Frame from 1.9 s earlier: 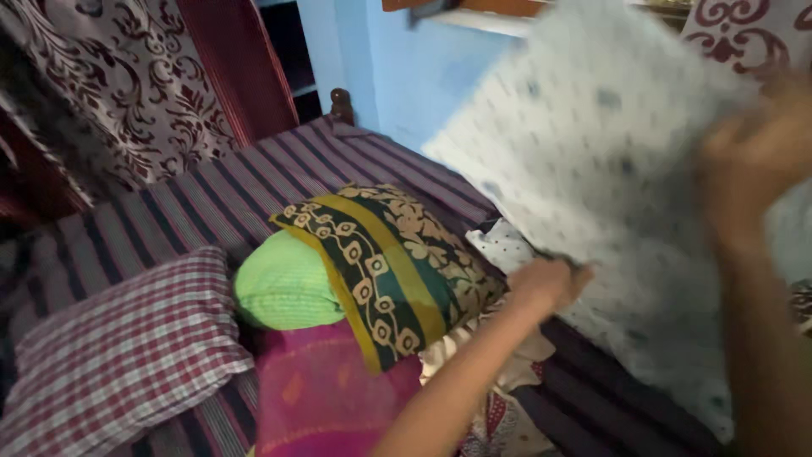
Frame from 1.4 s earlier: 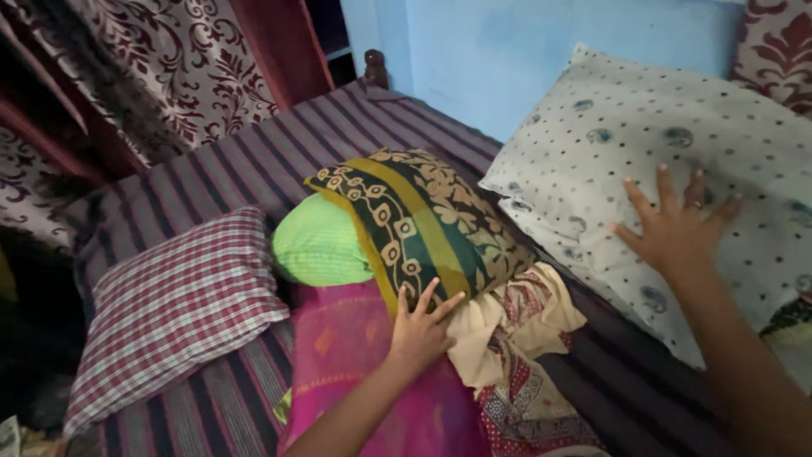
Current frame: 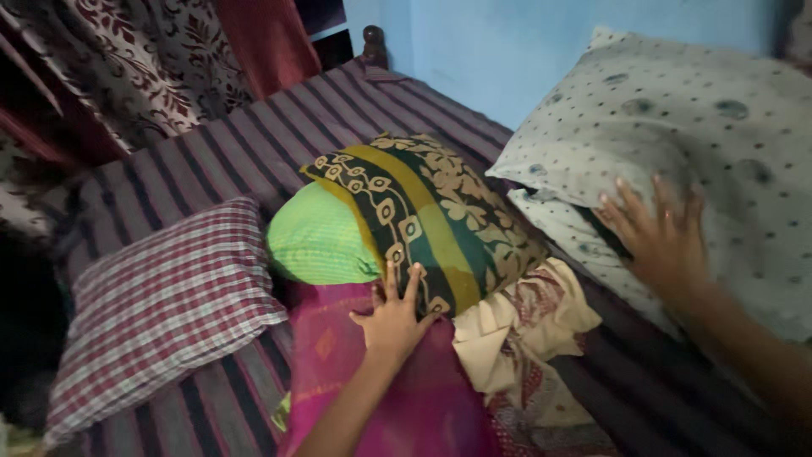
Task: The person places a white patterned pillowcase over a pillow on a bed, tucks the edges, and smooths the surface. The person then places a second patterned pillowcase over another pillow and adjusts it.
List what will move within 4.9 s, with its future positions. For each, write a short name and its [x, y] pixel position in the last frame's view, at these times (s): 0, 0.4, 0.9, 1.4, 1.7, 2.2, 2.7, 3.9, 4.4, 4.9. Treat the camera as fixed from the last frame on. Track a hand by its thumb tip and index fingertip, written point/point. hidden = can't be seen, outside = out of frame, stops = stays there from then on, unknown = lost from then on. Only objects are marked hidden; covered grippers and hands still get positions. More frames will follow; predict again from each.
white dotted paisley pillow: [672, 159] [716, 146] [732, 180] [683, 177] stops
red plaid pillow: [165, 308] [165, 308] [165, 308] [165, 308] [165, 308] [165, 308] [165, 308] [161, 316] [151, 213] [413, 307]
left hand: [440, 316]/[417, 265] [437, 322]/[414, 268] [420, 330]/[419, 283] [381, 392]/[404, 350] [365, 418]/[370, 395] outside/[361, 451] [311, 196]/[301, 194] [223, 310]/[230, 304] [77, 225]/[78, 222] [320, 263]/[330, 247]
right hand: [638, 244]/[612, 199] [749, 245]/[795, 167] [750, 343]/[747, 224] [652, 402]/[667, 372] [621, 373]/[623, 344] [511, 353]/[514, 315] [415, 239]/[422, 211] [530, 283]/[544, 281] [534, 283]/[543, 274] [550, 243]/[528, 271]

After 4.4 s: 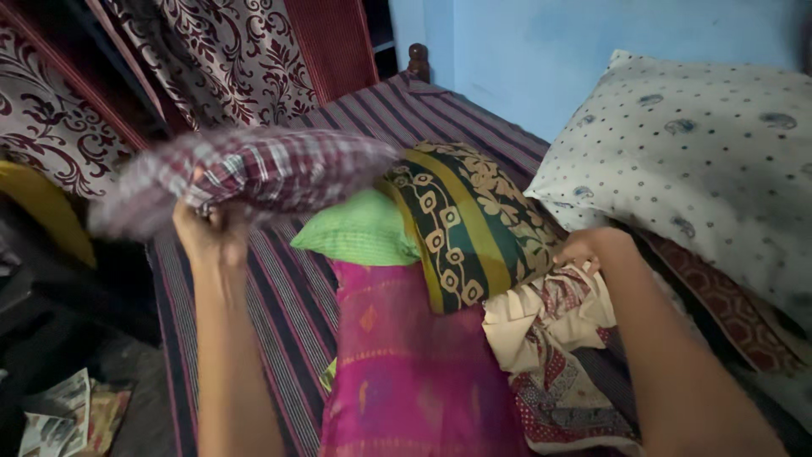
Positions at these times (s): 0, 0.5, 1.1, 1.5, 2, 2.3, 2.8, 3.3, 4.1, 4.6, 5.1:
red plaid pillow: [254, 174] [449, 265] [418, 289] [412, 287] [417, 321] stops
cream pillowcase with red mandala print: [543, 362] [543, 362] [543, 362] [543, 362] [549, 374] [555, 334] [528, 244] [564, 185] [371, 119] [444, 222] [453, 225]
left hand: [197, 182]/[198, 180] [374, 224]/[381, 214] [309, 351]/[302, 361] [308, 261]/[306, 275] [314, 246]/[309, 249] [385, 207]/[379, 202] [524, 194]/[480, 159] [510, 215]/[488, 201] [271, 84]/[183, 45] [339, 174]/[339, 167] [354, 243]/[351, 216]
right hand: [554, 262]/[563, 257] [569, 220]/[549, 249] [461, 177]/[456, 188] [527, 272]/[525, 266] [525, 299]/[521, 296] [531, 227]/[531, 224] [523, 100]/[530, 102] outside [660, 11]/[643, 41] [542, 182]/[543, 195] [536, 212]/[530, 202]

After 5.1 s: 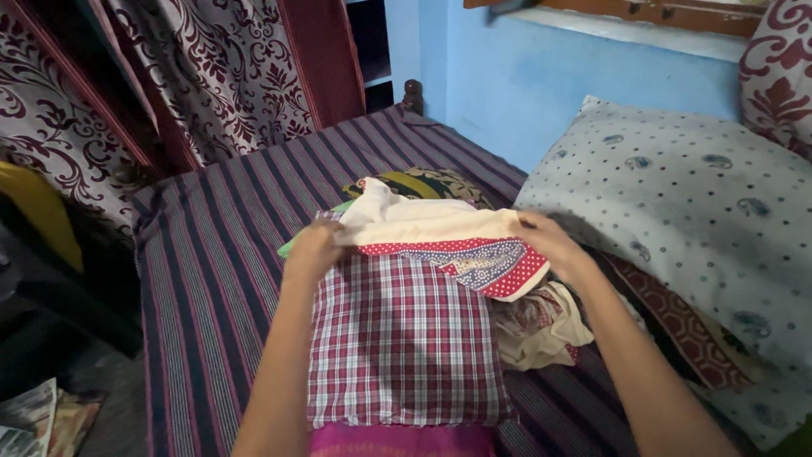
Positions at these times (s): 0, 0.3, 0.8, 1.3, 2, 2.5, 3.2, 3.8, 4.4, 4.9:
cream pillowcase with red mandala print: [438, 237] [423, 219] [252, 205] [351, 173] [416, 238] [422, 210] [427, 185] [410, 201] [538, 122] [435, 203]
left hand: [349, 251]/[347, 227] [297, 176]/[296, 172] [60, 68]/outside [393, 78]/[399, 37] [330, 234]/[313, 255] [346, 214]/[348, 206] [342, 164]/[330, 145] [320, 184]/[316, 203] [477, 219]/[466, 190] [504, 272]/[497, 261]
right hand: [510, 231]/[506, 223] [521, 224]/[514, 195] [443, 239]/[436, 243] [477, 264]/[465, 264] [474, 241]/[467, 257] [500, 202]/[491, 200] [519, 201]/[525, 161] [496, 177]/[496, 176] [668, 5]/[637, 10] [309, 268]/[312, 248]

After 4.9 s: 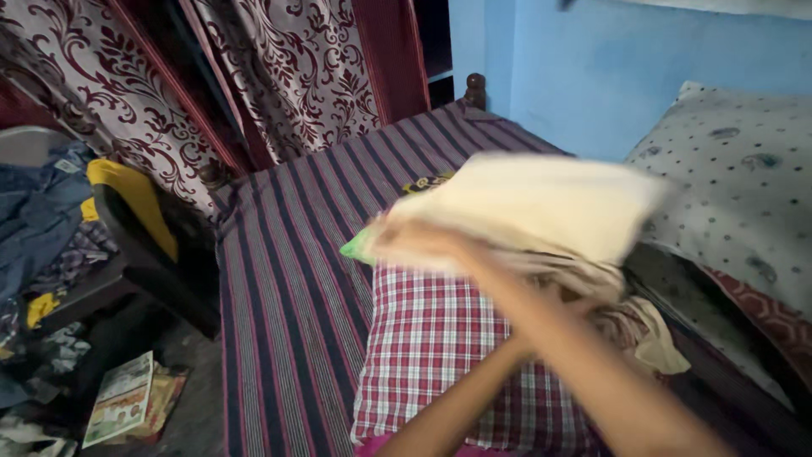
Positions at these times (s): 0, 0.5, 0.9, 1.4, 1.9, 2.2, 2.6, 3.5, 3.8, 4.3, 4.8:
red plaid pillow: [444, 336] [444, 336] [444, 336] [444, 336] [516, 322] [549, 307] [578, 342] [545, 361] [556, 426] [506, 362] [539, 351]
cream pillowcase with red mandala print: [527, 216] [484, 257] [478, 258] [496, 253] [423, 188] [392, 216] [396, 215] [408, 192] [470, 222] [487, 213] [524, 230]
left hand: [593, 293]/[583, 279] [574, 331]/[569, 319] [506, 273]/[491, 281] [473, 257]/[469, 220] [369, 153]/[359, 147] [344, 178]/[326, 165] [346, 167]/[340, 153] [394, 138]/[384, 106] [477, 188]/[489, 171] [489, 238]/[516, 222] [434, 273]/[463, 241]
right hand: [376, 272]/[379, 250] [411, 299]/[400, 267] [538, 222]/[542, 236] [576, 282]/[596, 277] [528, 262]/[536, 258] [565, 233]/[576, 232] [660, 268]/[659, 268] [626, 277]/[601, 289] [505, 355]/[536, 360] [514, 234]/[511, 218] [616, 224]/[614, 247]

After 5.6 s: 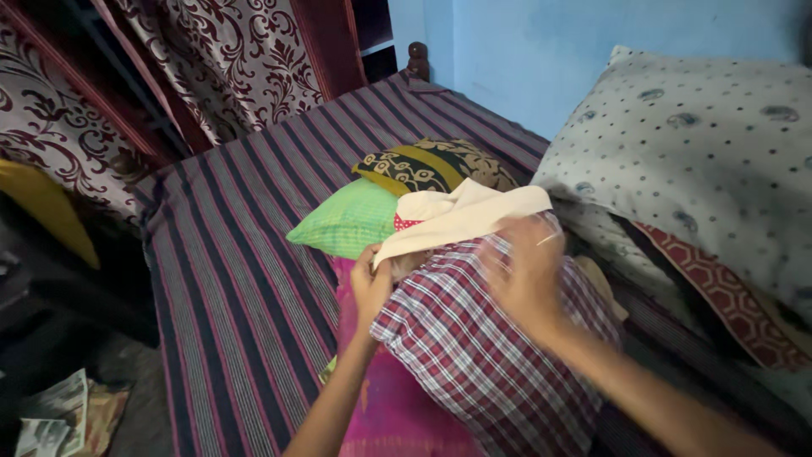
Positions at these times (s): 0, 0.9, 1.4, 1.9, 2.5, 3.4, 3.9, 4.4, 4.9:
red plaid pillow: [495, 336] [549, 315] [548, 344] [526, 354] [525, 358] [524, 252] [472, 309] [510, 277] [513, 242]
cream pillowcase with red mandala print: [463, 216] [456, 219] [495, 240] [485, 243] [478, 244] [359, 136] [378, 220] [362, 218] [403, 180]
left hand: [386, 257]/[391, 247] [467, 269]/[476, 239] [519, 313]/[533, 284] [436, 309]/[431, 296] [445, 335]/[435, 330] [387, 192]/[363, 159] [343, 242]/[330, 220] [407, 245]/[413, 223] [461, 224]/[463, 209]
right hand: [488, 255]/[502, 237] [452, 268]/[441, 244] [477, 248]/[477, 237] [463, 306]/[459, 285] [615, 258]/[612, 276] [438, 206]/[472, 187] [382, 332]/[350, 314] [400, 274]/[404, 263] [447, 226]/[450, 229]

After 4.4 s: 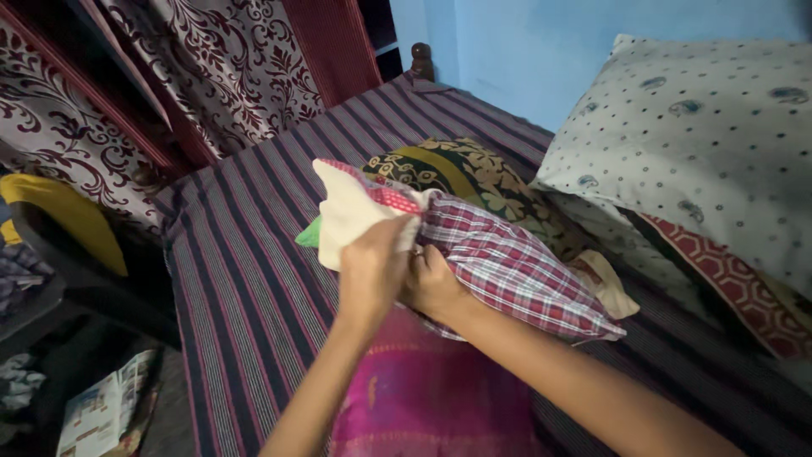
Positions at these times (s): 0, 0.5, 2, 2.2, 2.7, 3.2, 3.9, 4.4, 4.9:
red plaid pillow: [507, 269] [511, 235] [546, 322] [542, 326] [437, 225] [398, 266] [417, 293] [387, 314] [417, 321]
cream pillowcase with red mandala print: [362, 213] [402, 176] [568, 232] [554, 230] [435, 99] [406, 182] [429, 198] [439, 214] [439, 222]
left hand: [406, 239]/[411, 218] [459, 218]/[461, 203] [461, 265]/[451, 248] [499, 264]/[472, 235] [393, 131]/[375, 117] [503, 223]/[512, 205] [407, 223]/[402, 211] [473, 301]/[462, 302] [366, 272]/[367, 260]
right hand: [404, 269]/[407, 258] [449, 221]/[452, 224] [612, 284]/[622, 268] [600, 271]/[607, 262] [496, 204]/[496, 183] [493, 243]/[491, 229] [426, 312]/[424, 268] [425, 363]/[423, 311] [440, 362]/[417, 289]

